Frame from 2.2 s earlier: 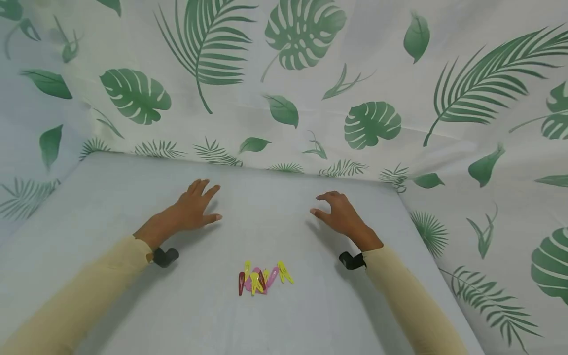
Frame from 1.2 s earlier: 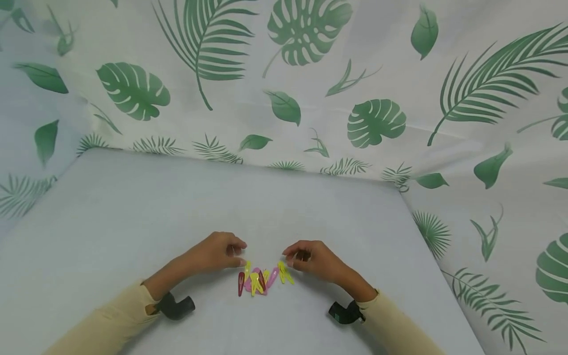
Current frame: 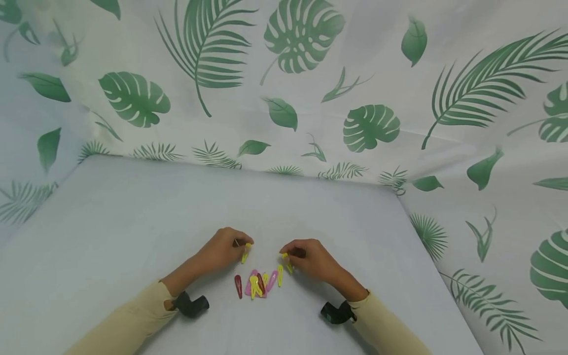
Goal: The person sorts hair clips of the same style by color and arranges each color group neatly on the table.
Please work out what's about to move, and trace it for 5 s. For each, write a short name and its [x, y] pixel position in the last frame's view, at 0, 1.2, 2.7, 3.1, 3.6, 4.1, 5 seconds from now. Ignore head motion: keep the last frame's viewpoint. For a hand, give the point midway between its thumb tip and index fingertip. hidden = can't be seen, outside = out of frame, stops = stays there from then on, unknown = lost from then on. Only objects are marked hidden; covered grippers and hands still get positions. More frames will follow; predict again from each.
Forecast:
yellow hair clip: [246, 252] [250, 213] stops
yellow hair clip: [288, 262] [266, 213] [257, 210] stops
left hand: [260, 246] [260, 208] stops
right hand: [294, 256] [275, 208] [277, 217] [285, 241] [291, 268] [293, 270] [284, 272]

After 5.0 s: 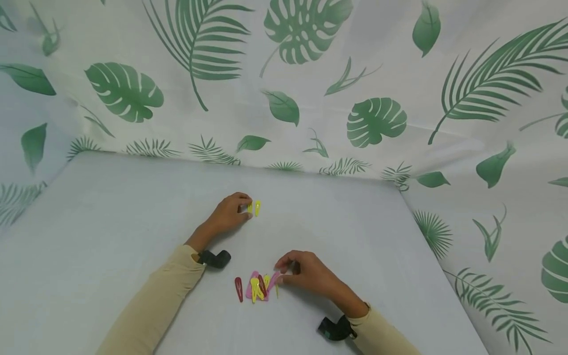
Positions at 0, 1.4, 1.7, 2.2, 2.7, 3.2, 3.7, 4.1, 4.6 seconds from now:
yellow hair clip: [278, 283] [279, 259] [274, 242] [266, 218] [264, 209] stops
right hand: [286, 274] [285, 251] [282, 234] [276, 211] [276, 204] [276, 204] [277, 203] [275, 215] [270, 240]

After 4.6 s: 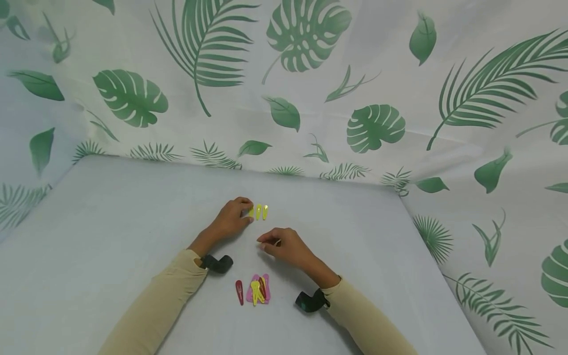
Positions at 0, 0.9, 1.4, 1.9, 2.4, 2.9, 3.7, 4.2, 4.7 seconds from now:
yellow hair clip: [255, 292] [255, 292] [258, 290] [264, 273] [269, 261] [271, 243] [273, 215] stops
right hand: [271, 243] [265, 279] [265, 280] [270, 263] [276, 252] [280, 233] [281, 209] stops

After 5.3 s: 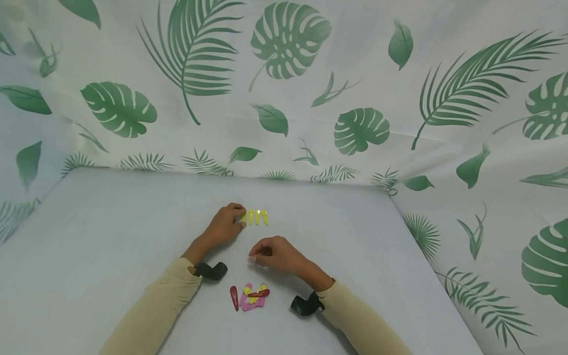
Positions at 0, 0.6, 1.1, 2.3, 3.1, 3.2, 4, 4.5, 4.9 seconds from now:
yellow hair clip: [249, 293] [249, 293] [251, 294] [262, 253] [278, 226] [279, 224] [273, 216] stops
right hand: [262, 258] [254, 287] [256, 287] [271, 245] [289, 219] [290, 217] [283, 211] stops

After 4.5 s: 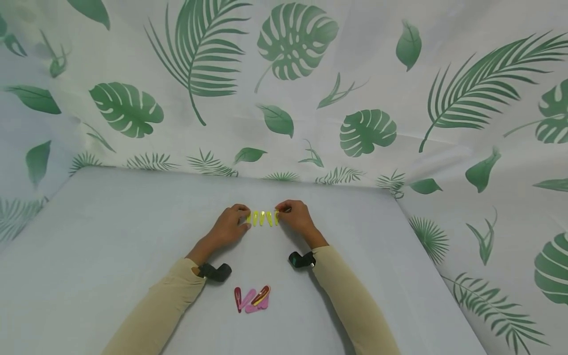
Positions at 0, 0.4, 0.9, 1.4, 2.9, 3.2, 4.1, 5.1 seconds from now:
yellow hair clip: [263, 297] [263, 297] [263, 297] [263, 297] [258, 287] [264, 288] [269, 280] [273, 267]
dark red hair clip: [261, 294] [261, 294] [261, 294] [261, 294] [255, 281] stops
right hand: [287, 212] [291, 214] [282, 242] [275, 279] [274, 281] [275, 278] [276, 271] [278, 264]

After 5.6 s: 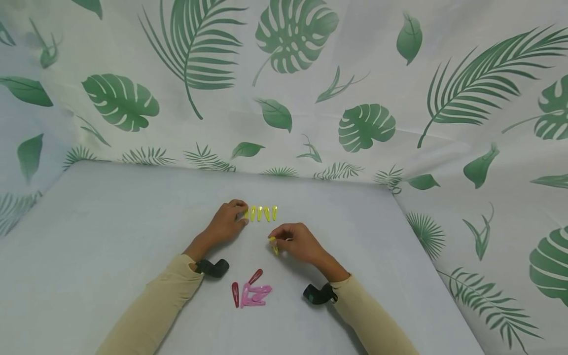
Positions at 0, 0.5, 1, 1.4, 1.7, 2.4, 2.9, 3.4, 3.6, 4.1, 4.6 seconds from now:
yellow hair clip: [274, 246] [283, 226] [283, 213] stops
pink hair clip: [245, 293] [245, 293] [245, 293] [245, 293] [245, 293] [245, 293] [245, 293] [245, 293] [244, 293] [244, 289] [242, 276]
pink hair clip: [263, 292] [263, 292] [263, 292] [263, 292] [263, 292] [263, 292] [263, 292] [263, 292] [262, 291] [261, 281] [261, 275]
left hand: [258, 213] [258, 213] [258, 213] [257, 213] [258, 212] [254, 215] [259, 257] [260, 283] [260, 286] [259, 285] [259, 268]
right hand: [281, 240] [291, 220] [292, 207] [291, 209] [293, 206] [292, 216] [285, 245] [273, 281] [271, 285] [275, 281] [275, 266]

